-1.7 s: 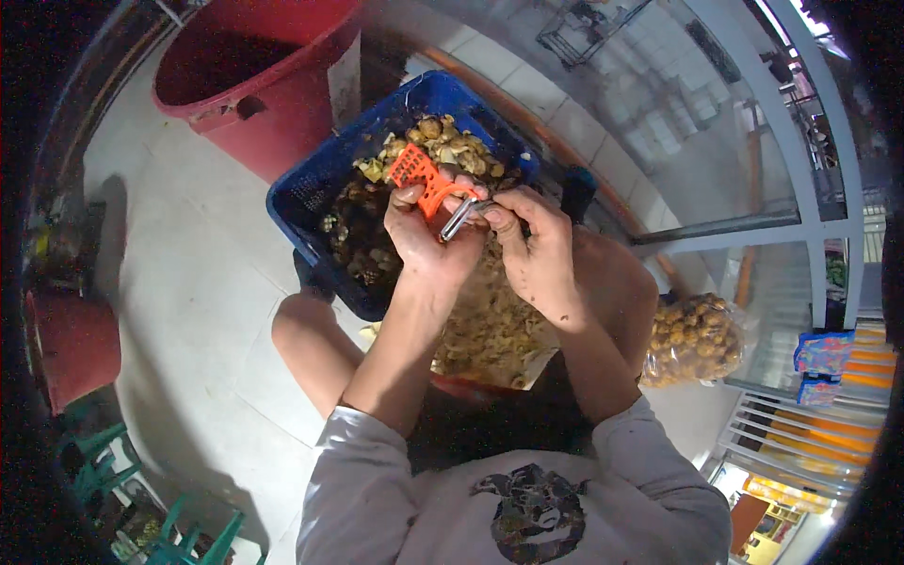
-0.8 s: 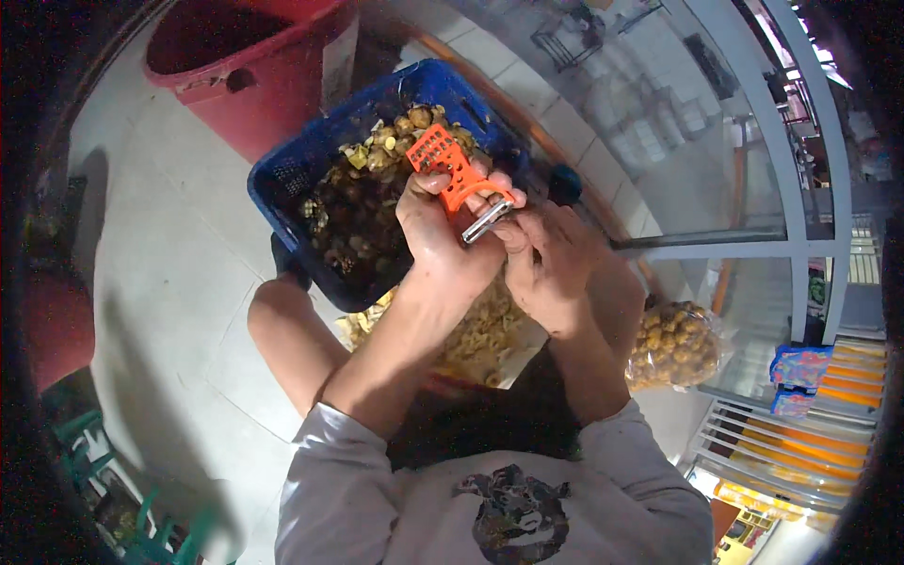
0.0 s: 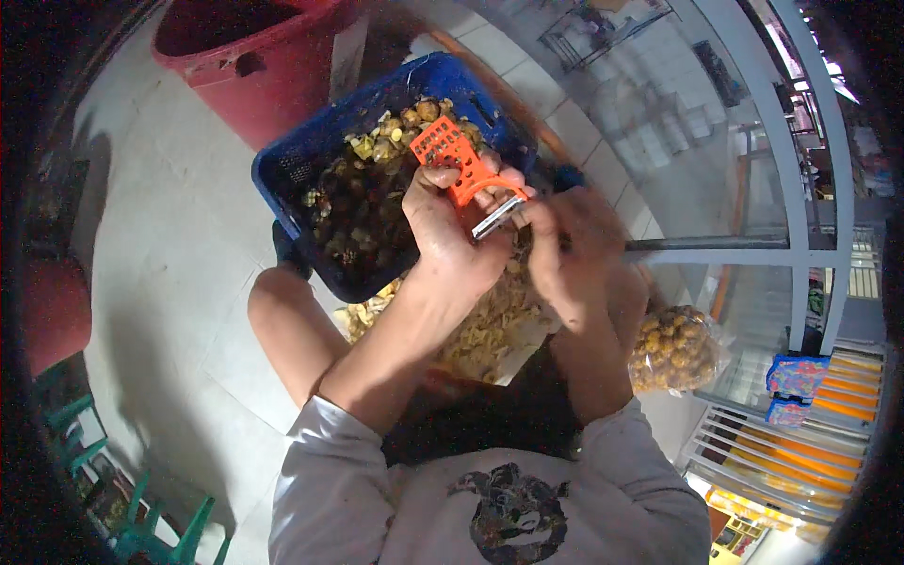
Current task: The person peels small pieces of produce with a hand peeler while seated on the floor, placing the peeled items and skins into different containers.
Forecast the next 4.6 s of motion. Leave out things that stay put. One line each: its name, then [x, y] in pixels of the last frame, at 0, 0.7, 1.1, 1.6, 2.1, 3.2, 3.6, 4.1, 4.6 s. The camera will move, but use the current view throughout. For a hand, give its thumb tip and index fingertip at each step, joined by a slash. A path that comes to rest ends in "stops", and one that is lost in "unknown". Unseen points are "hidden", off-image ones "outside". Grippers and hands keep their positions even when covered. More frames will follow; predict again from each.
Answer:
right hand: [518, 221]/[520, 213] [509, 226]/[509, 226] [510, 233]/[511, 232] [522, 207]/[541, 207] [505, 232]/[510, 229] [535, 206]/[540, 207] [500, 232]/[508, 225] [510, 223]/[524, 222] [526, 210]/[537, 212]

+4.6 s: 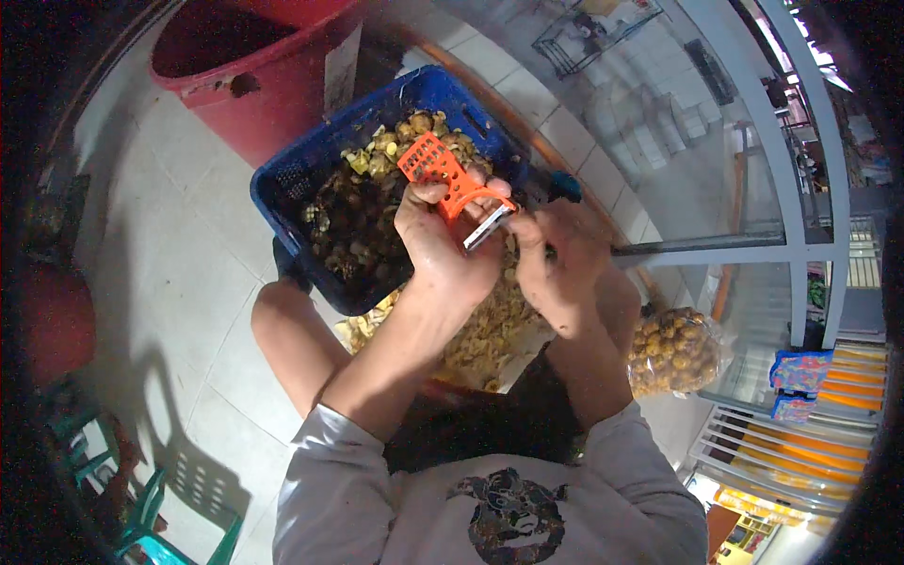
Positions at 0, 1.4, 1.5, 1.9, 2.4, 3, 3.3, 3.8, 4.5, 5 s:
right hand: [511, 217]/[523, 219] [515, 216]/[524, 211] [502, 230]/[513, 226] [515, 233]/[502, 224] [514, 231]/[498, 216] [510, 231]/[504, 226] [509, 219]/[525, 217] [504, 233]/[501, 226] [516, 235]/[505, 225] [507, 223]/[526, 238]

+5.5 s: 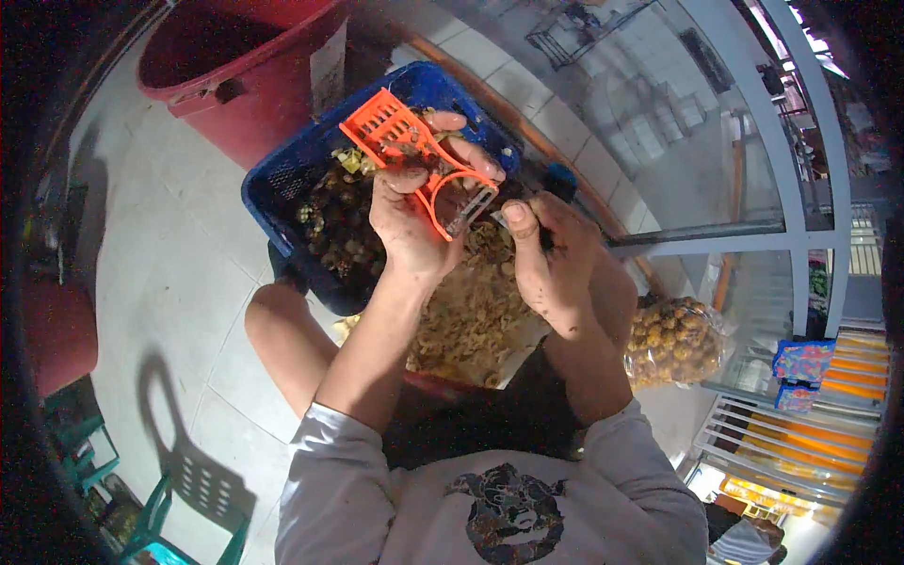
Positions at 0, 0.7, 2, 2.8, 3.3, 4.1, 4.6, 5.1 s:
orange hand peeler: [415, 155] [420, 154] [421, 163] [427, 166] stops
small green-handled knife: [499, 218] [503, 208] [493, 205] [497, 203] [500, 201] [497, 201] [487, 213] [477, 226]
left hand: [413, 171]/[457, 121] [414, 179]/[460, 142] [410, 185]/[446, 155] [417, 184]/[453, 157] [405, 185]/[440, 157] [413, 184]/[440, 157] [411, 189]/[437, 159] [419, 189]/[447, 159]
right hand: [507, 204]/[528, 232] [515, 200]/[526, 222] [502, 198]/[526, 220] [485, 226]/[490, 227] [516, 196]/[514, 203] [507, 194]/[521, 218] [499, 209]/[516, 227] [488, 213]/[504, 226]

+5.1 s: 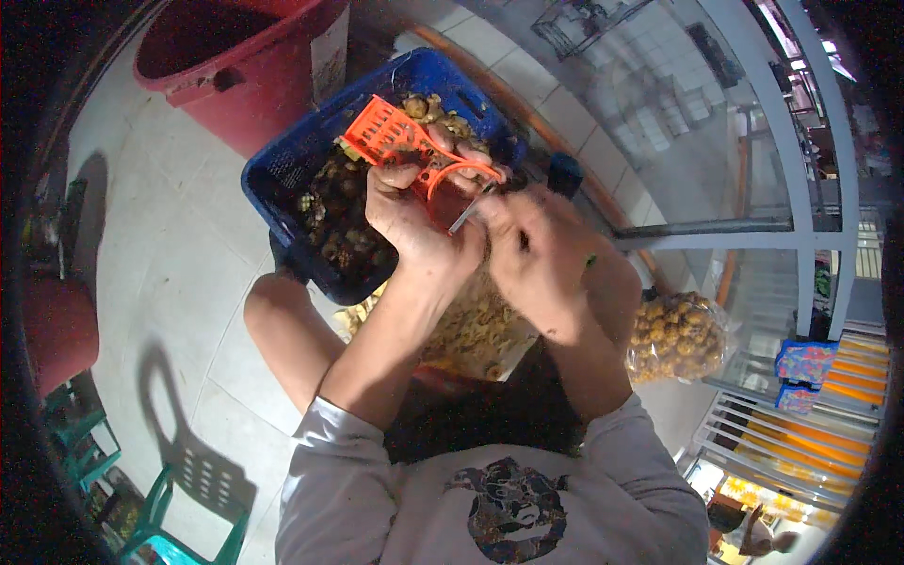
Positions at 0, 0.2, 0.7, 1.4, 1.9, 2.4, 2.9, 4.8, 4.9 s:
small green-handled knife: [474, 214] [470, 220] [492, 178] [582, 259] [492, 185] [585, 258] [486, 203] [494, 189] [471, 207]
left hand: [412, 175]/[442, 144] [410, 171]/[442, 145] [395, 162]/[427, 133] [396, 169]/[435, 140] [394, 172]/[431, 143] [400, 172]/[442, 142] [413, 129]/[432, 127] [380, 168]/[423, 117] [383, 172]/[428, 124]
right hand: [486, 200]/[503, 215] [480, 209]/[493, 217] [501, 173]/[512, 183] [464, 221]/[476, 217] [505, 179]/[518, 196] [476, 214]/[479, 201] [492, 190]/[510, 211] [488, 193]/[512, 206] [487, 195]/[505, 207]

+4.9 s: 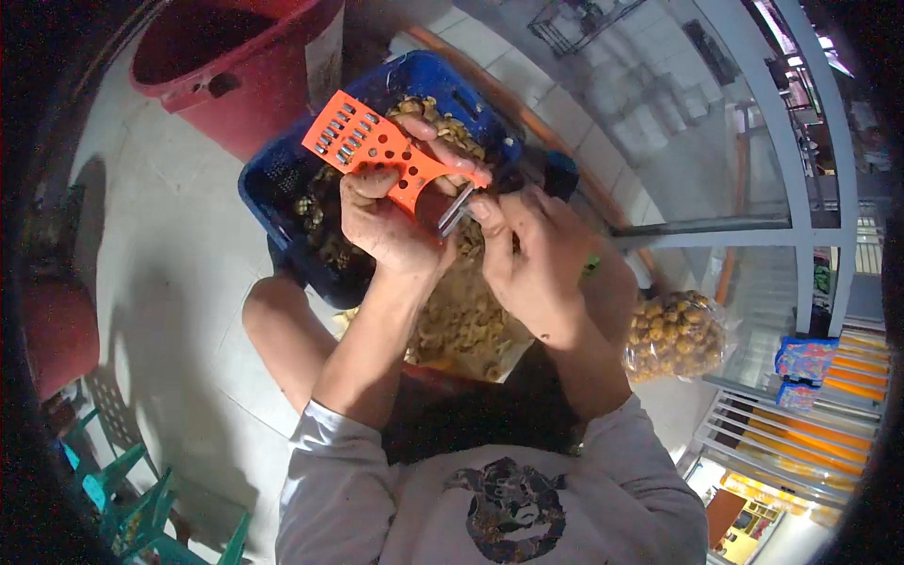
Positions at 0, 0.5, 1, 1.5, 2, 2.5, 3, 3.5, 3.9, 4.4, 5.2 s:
small green-handled knife: [468, 210] [580, 268] [490, 195] [577, 263] [488, 190] [581, 267] [493, 202] [591, 264] [494, 206] [502, 196] [494, 193]
left hand: [380, 178]/[424, 130] [378, 175]/[422, 133] [388, 176]/[426, 135] [381, 174]/[419, 136] [383, 174]/[414, 138] [393, 176]/[427, 144] [388, 180]/[425, 147] [395, 181]/[427, 143] [405, 136]/[426, 112] [388, 151]/[440, 91] [379, 166]/[429, 105]
right hand: [484, 199]/[502, 210] [467, 223]/[478, 230] [495, 184]/[514, 199] [461, 223]/[474, 233] [490, 191]/[499, 195] [468, 225]/[483, 237] [504, 192]/[523, 214] [488, 220]/[486, 216] [504, 192]/[519, 219] [513, 183]/[527, 215] [499, 182]/[518, 210]

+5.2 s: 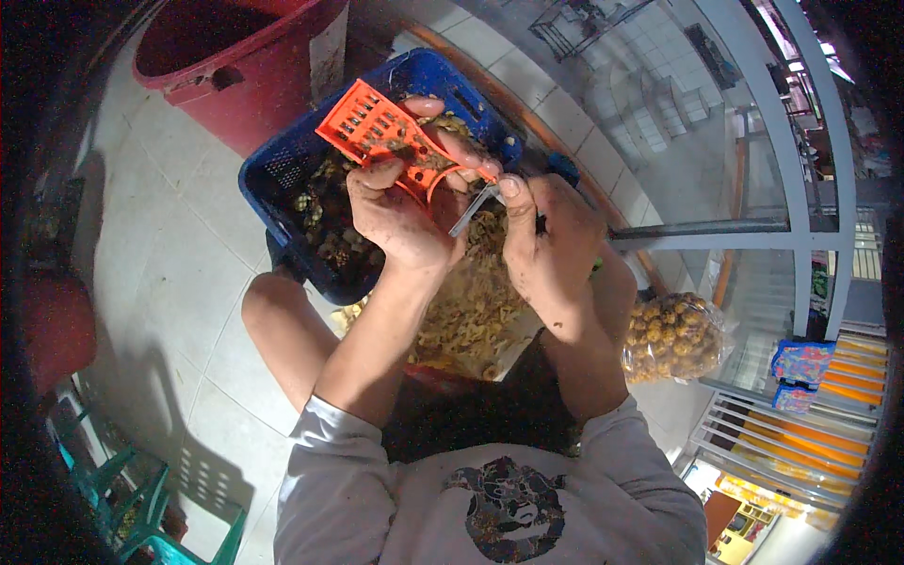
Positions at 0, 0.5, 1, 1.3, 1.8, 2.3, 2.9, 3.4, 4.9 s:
orange hand peeler: [404, 150] [399, 157] [405, 154] [403, 154] [402, 156] [401, 156] [408, 160] [391, 154] [540, 177]
small green-handled knife: [496, 194] [483, 207] [499, 197] [497, 198] hidden hidden [606, 227] [594, 208] [577, 141]
left hand: [382, 164]/[433, 104] [361, 168]/[425, 108] [373, 170]/[433, 105] [375, 175]/[429, 109] [380, 178]/[429, 122] [381, 174]/[432, 119] [370, 170]/[437, 108] [344, 149]/[407, 106] [501, 198]/[496, 196]
right hand: [501, 183]/[519, 211] [489, 193]/[509, 219] [516, 183]/[528, 214] [500, 189]/[521, 211] [494, 196]/[508, 219] [475, 215]/[495, 230] [633, 148]/[609, 176] [592, 201]/[589, 192] [552, 174]/[563, 150]

